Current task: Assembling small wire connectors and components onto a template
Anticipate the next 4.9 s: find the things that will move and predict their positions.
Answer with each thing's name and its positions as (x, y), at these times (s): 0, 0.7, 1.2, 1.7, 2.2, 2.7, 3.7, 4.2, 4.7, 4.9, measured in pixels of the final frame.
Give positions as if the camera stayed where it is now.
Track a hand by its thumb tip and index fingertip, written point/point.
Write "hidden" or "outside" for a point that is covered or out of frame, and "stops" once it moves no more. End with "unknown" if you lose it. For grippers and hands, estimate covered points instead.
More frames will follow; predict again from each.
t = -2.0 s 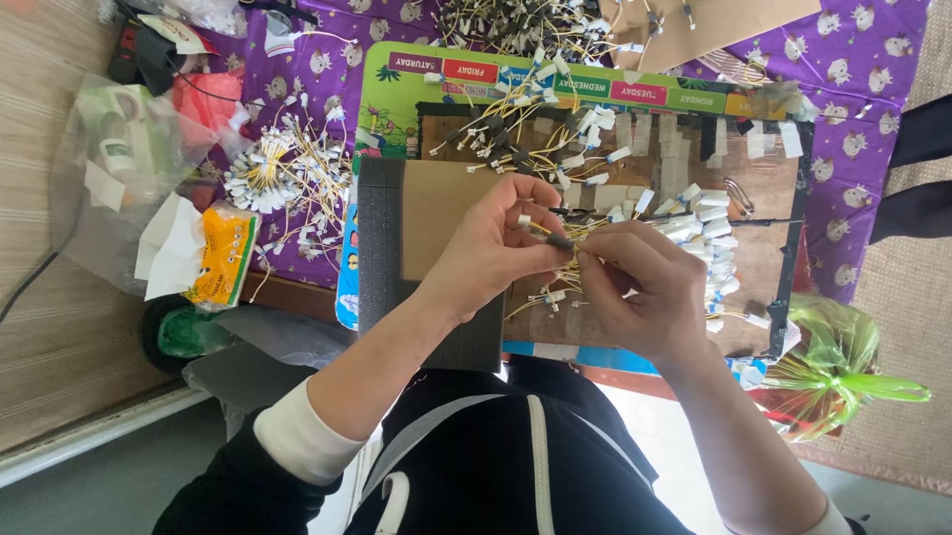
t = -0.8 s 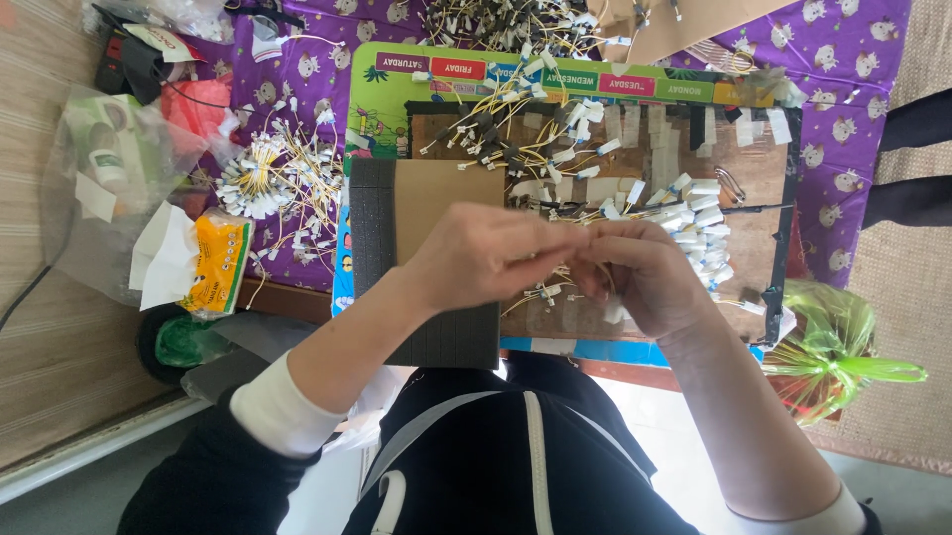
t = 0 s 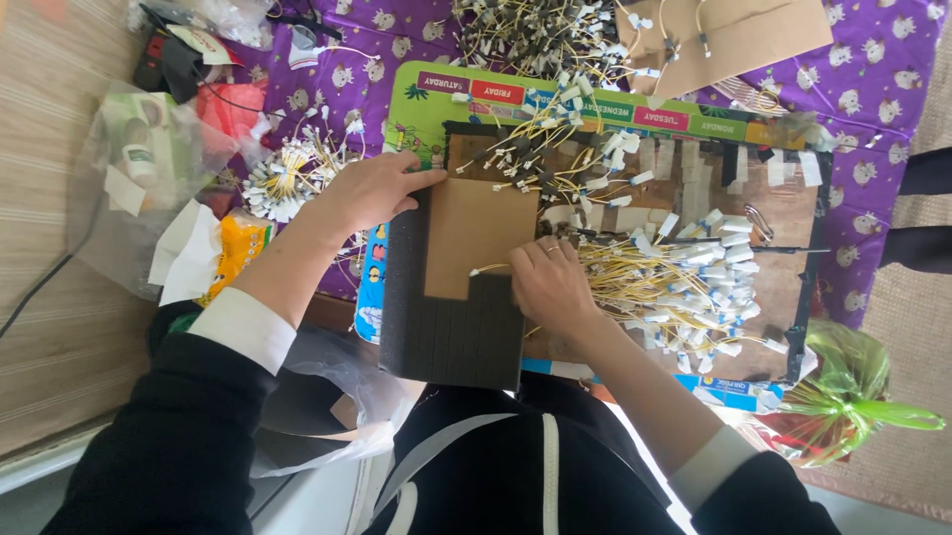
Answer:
yellow wire with white connectors: (515, 266) (587, 229) (598, 233) (599, 232) (614, 236) (621, 248) (613, 274) (561, 128) hidden hidden
small dark foam strip: hidden hidden (495, 217) (582, 242) (606, 235) (605, 228) (600, 272) hidden hidden hidden
left hand: (414, 202)/(437, 177) (417, 213)/(420, 198) (496, 238)/(483, 232) (587, 254)/(571, 258) (597, 228)/(571, 254) (573, 204)/(606, 239) (598, 290)/(608, 224) (558, 131)/(558, 115) (397, 206)/(411, 183) (399, 212)/(402, 197)
right hand: (516, 267)/(520, 265) (600, 232)/(589, 227) (605, 244)/(595, 209) (611, 241)/(604, 217) (609, 247)/(604, 222) (626, 250)/(621, 252) (620, 278)/(610, 283) (652, 250)/(646, 243) (601, 257)/(600, 266) (612, 265)/(606, 265)

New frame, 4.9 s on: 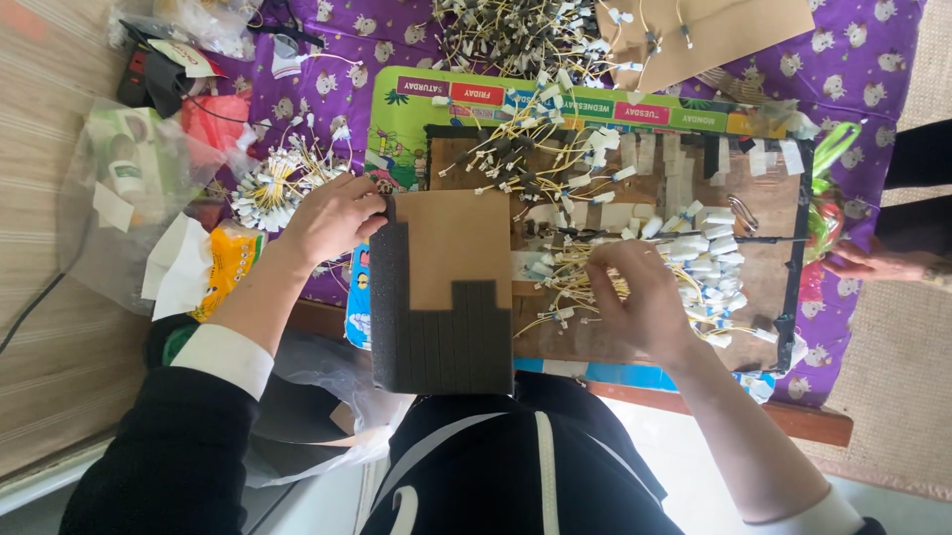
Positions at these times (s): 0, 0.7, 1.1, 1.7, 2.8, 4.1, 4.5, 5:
yellow wire with white connectors: (591, 260) (577, 234) (579, 235) (581, 236) (585, 231) (603, 287) (528, 128) hidden
small dark foam strip: hidden hidden hidden (438, 221) (568, 239) (587, 286) hidden hidden
left hand: (384, 220)/(386, 206) (383, 222)/(390, 207) (381, 223)/(390, 207) (448, 236)/(438, 230) (568, 257)/(574, 288) (595, 305)/(619, 233) (514, 135)/(518, 112) (370, 229)/(386, 201)
right hand: (594, 267)/(587, 267) (587, 243)/(585, 241) (588, 242)/(581, 240) (592, 251)/(588, 227) (596, 236)/(590, 231) (608, 286)/(601, 293) (673, 237)/(666, 227) (648, 251)/(634, 268)

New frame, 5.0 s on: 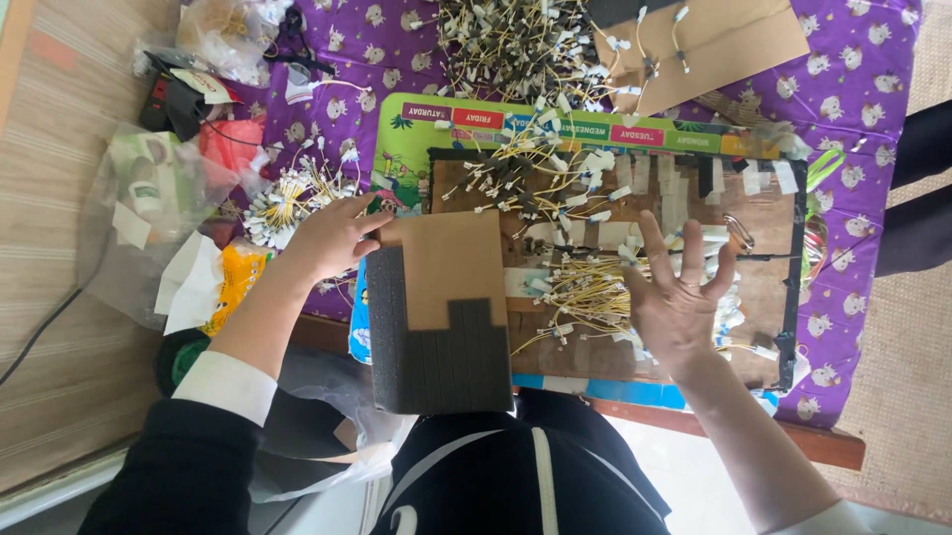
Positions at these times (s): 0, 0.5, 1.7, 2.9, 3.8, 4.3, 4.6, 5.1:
yellow wire with white connectors: hidden hidden (573, 250) (577, 257) (592, 288) (528, 200) hidden hidden
small dark foam strip: hidden hidden (550, 270) (564, 239) (578, 287) hidden hidden hidden
left hand: (371, 243)/(388, 217) (361, 243)/(375, 226) (551, 291)/(539, 289) (524, 228)/(570, 248) (560, 297)/(560, 219) (541, 202)/(540, 172) (450, 203)/(454, 181) (395, 277)/(396, 249)
right hand: (641, 266)/(627, 282) (645, 274)/(642, 278) (578, 259)/(574, 244) (584, 257)/(576, 257) (601, 292)/(594, 294) (698, 234)/(679, 229) (637, 261)/(638, 264) (655, 285)/(643, 263)

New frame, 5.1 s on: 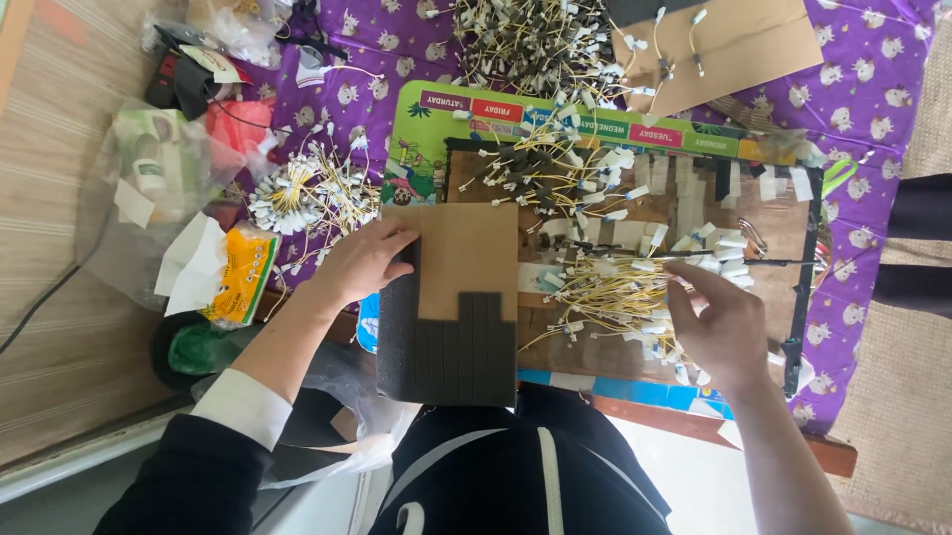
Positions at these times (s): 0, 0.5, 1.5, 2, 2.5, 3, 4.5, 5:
yellow wire with white connectors: hidden (591, 248) (601, 246) (599, 249) (617, 277) (621, 284) hidden hidden
small dark foam strip: hidden (398, 242) (580, 257) (585, 249) (603, 275) (608, 267) hidden hidden
left hand: (410, 268)/(412, 239) (408, 270)/(388, 259) (576, 271)/(567, 264) (581, 255)/(565, 265) (594, 250)/(614, 254) (569, 230)/(599, 224) (390, 265)/(393, 249) (389, 257)/(375, 255)
right hand: (676, 285)/(664, 263) (597, 251)/(583, 247) (604, 257)/(600, 219) (608, 251)/(602, 245) (624, 266)/(614, 263) (632, 284)/(622, 283) (629, 278)/(626, 287) (588, 249)/(587, 242)

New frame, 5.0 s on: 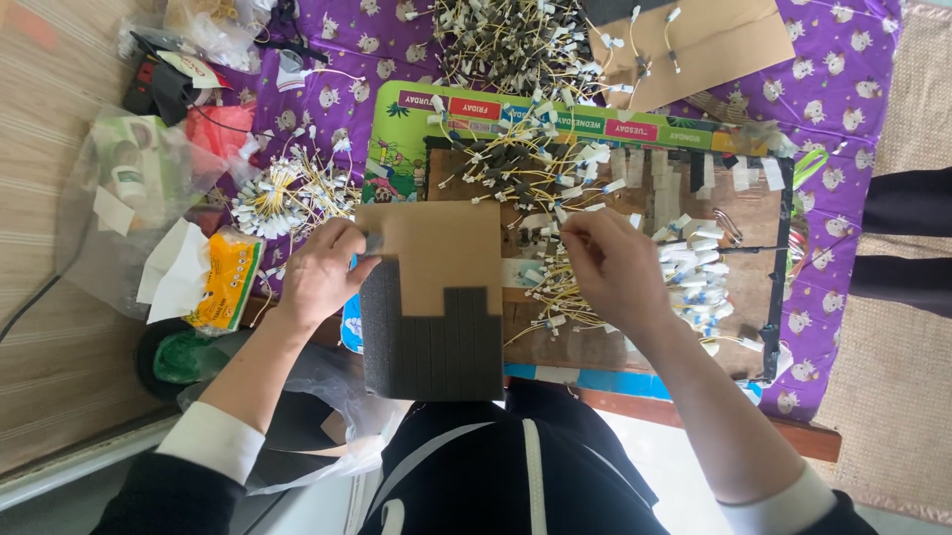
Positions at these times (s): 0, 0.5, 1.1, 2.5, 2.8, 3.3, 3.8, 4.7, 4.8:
yellow wire with white connectors: (562, 223) (549, 229) (566, 238) (581, 230) (584, 255) (585, 269) (582, 256) hidden hidden
small dark foam strip: (370, 244) (464, 230) (539, 255) (568, 232) (568, 254) (572, 262) (572, 256) hidden hidden
left hand: (371, 254)/(357, 252) (464, 255)/(451, 248) (529, 271)/(517, 263) (530, 225)/(570, 255) (557, 218)/(581, 240) (540, 227)/(562, 216) (573, 265)/(575, 232) (390, 291)/(385, 278) (394, 291)/(388, 279)
right hand: (565, 239)/(563, 232) (558, 239)/(549, 235) (576, 247)/(574, 233) (592, 231)/(585, 229) (593, 254)/(583, 257) (599, 269)/(588, 269) (595, 263)/(587, 257) (599, 251)/(593, 246) (591, 242)/(586, 237)

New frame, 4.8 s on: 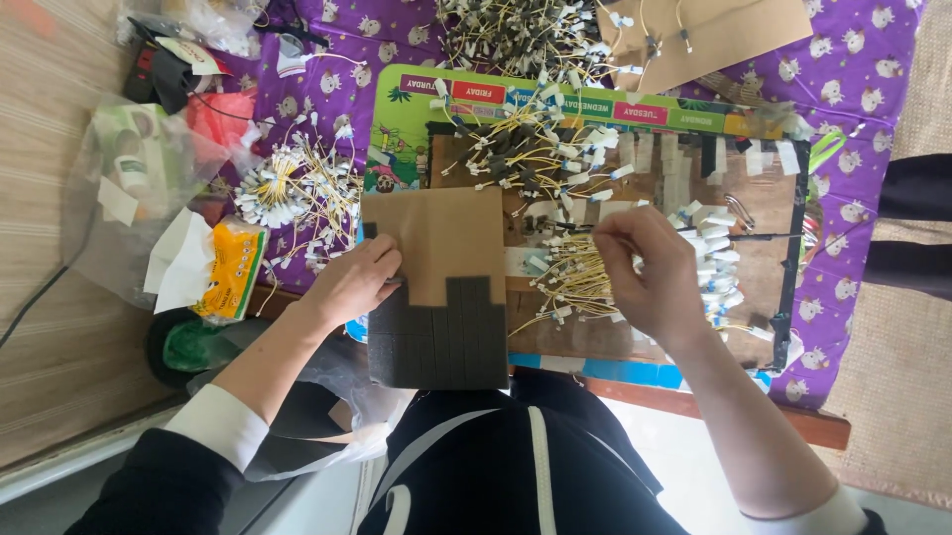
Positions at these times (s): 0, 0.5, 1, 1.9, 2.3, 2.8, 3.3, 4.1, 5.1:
yellow wire with white connectors: (595, 233) (575, 227) (578, 224) (594, 266) (594, 261) (599, 280) hidden hidden hidden
small dark foam strip: hidden (490, 253) (559, 239) (579, 269) (579, 251) (587, 278) hidden hidden hidden
small dark foam strip: hidden hidden hidden hidden hidden hidden hidden (364, 254) (424, 201)
left hand: (397, 285)/(391, 273) (490, 262)/(477, 246) (555, 249)/(548, 243) (576, 253)/(589, 250) (554, 234)/(566, 212) (596, 303)/(596, 219) (494, 156)/(489, 119) (369, 257)/(359, 245) (422, 217)/(413, 215)
right hand: (598, 237)/(593, 232) (580, 235)/(577, 229) (586, 235)/(580, 213) (601, 259)/(591, 262) (604, 268)/(596, 268) (609, 278)/(599, 288) (629, 263)/(622, 256) (650, 251)/(636, 241) (671, 263)/(663, 258)

